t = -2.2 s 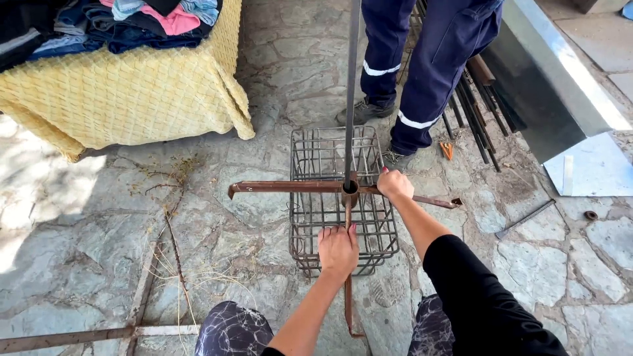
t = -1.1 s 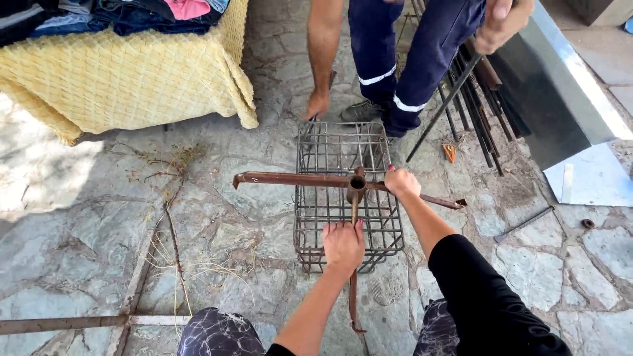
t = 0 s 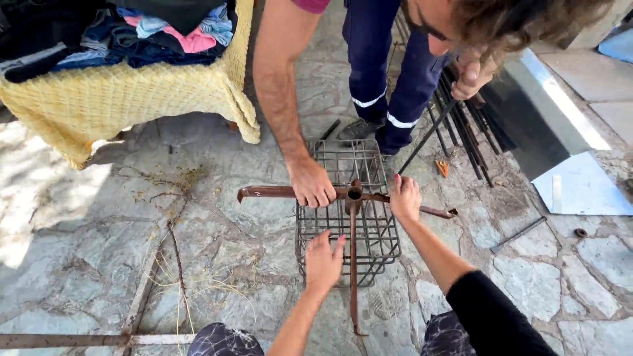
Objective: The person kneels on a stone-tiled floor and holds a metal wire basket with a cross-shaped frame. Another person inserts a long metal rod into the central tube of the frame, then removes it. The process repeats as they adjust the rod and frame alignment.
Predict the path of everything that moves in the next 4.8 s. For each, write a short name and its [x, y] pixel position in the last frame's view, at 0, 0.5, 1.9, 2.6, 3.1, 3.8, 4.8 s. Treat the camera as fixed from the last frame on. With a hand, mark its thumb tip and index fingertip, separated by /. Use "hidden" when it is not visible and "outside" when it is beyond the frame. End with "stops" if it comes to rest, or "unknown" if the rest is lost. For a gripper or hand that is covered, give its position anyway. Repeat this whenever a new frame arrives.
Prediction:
rusty metal cross frame with central tube: [354, 199] [349, 12] stops
left hand: [344, 234]/[330, 232] [266, 284]/[282, 280] [244, 290]/[282, 279] [240, 290]/[280, 278] [245, 287]/[283, 275] [240, 291]/[279, 280] unknown
right hand: [396, 175]/[396, 182] [454, 265]/[437, 263] [434, 264]/[416, 265] [444, 260]/[423, 263] [444, 261]/[422, 264] [437, 262]/[417, 266] [441, 256]/[421, 259]

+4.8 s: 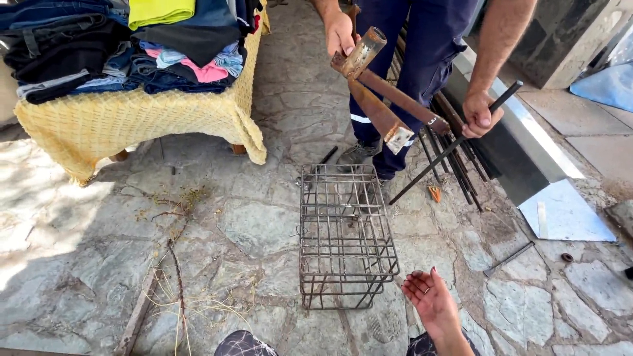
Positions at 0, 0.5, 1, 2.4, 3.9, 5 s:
right hand: [435, 270]/[416, 274] [447, 270]/[425, 274] [456, 271]/[432, 276] [466, 275]/[437, 280] [475, 280]/[447, 275] [403, 248]/[402, 247]

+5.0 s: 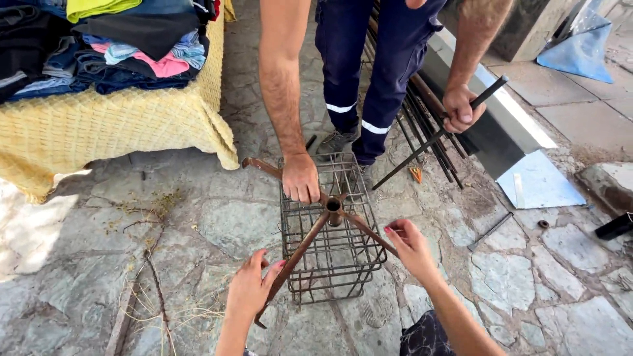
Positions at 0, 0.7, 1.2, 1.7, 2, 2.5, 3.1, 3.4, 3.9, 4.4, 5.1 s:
left hand: [281, 264]/[266, 254] [325, 222]/[280, 232] [333, 231]/[279, 229] [333, 233]/[275, 234] [323, 229]/[277, 233] [332, 232]/[280, 230] [342, 245]/[283, 230] [344, 247]/[284, 229] [314, 243]/[276, 235] [303, 247]/[280, 237] [300, 241]/[278, 224]
right hand: [387, 231]/[387, 230] [360, 204]/[371, 218] [362, 203]/[371, 217] [357, 190]/[367, 205] [363, 194]/[369, 203] [373, 201]/[386, 204] [395, 196]/[388, 214] [384, 186]/[382, 199] [336, 258]/[346, 231] [336, 257]/[343, 225] [359, 180]/[371, 199]

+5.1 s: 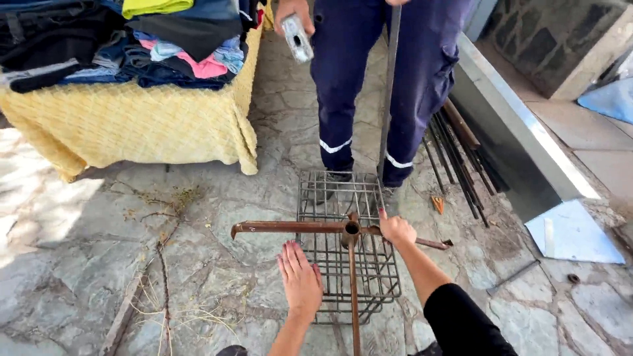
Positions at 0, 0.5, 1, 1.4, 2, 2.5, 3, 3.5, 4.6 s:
left hand: [313, 263]/[294, 242] [310, 204]/[298, 218] [309, 208]/[301, 221] [308, 207]/[299, 220] [305, 209]/[298, 221] [310, 209]/[300, 220] [317, 209]/[300, 221] stops
right hand: [382, 208]/[391, 229] [389, 214]/[394, 229] [388, 216]/[389, 236] [386, 221]/[389, 238] [386, 222]/[388, 239] [383, 222]/[386, 243] [384, 224]/[387, 242] [383, 222]/[386, 242] [381, 218]/[387, 243]

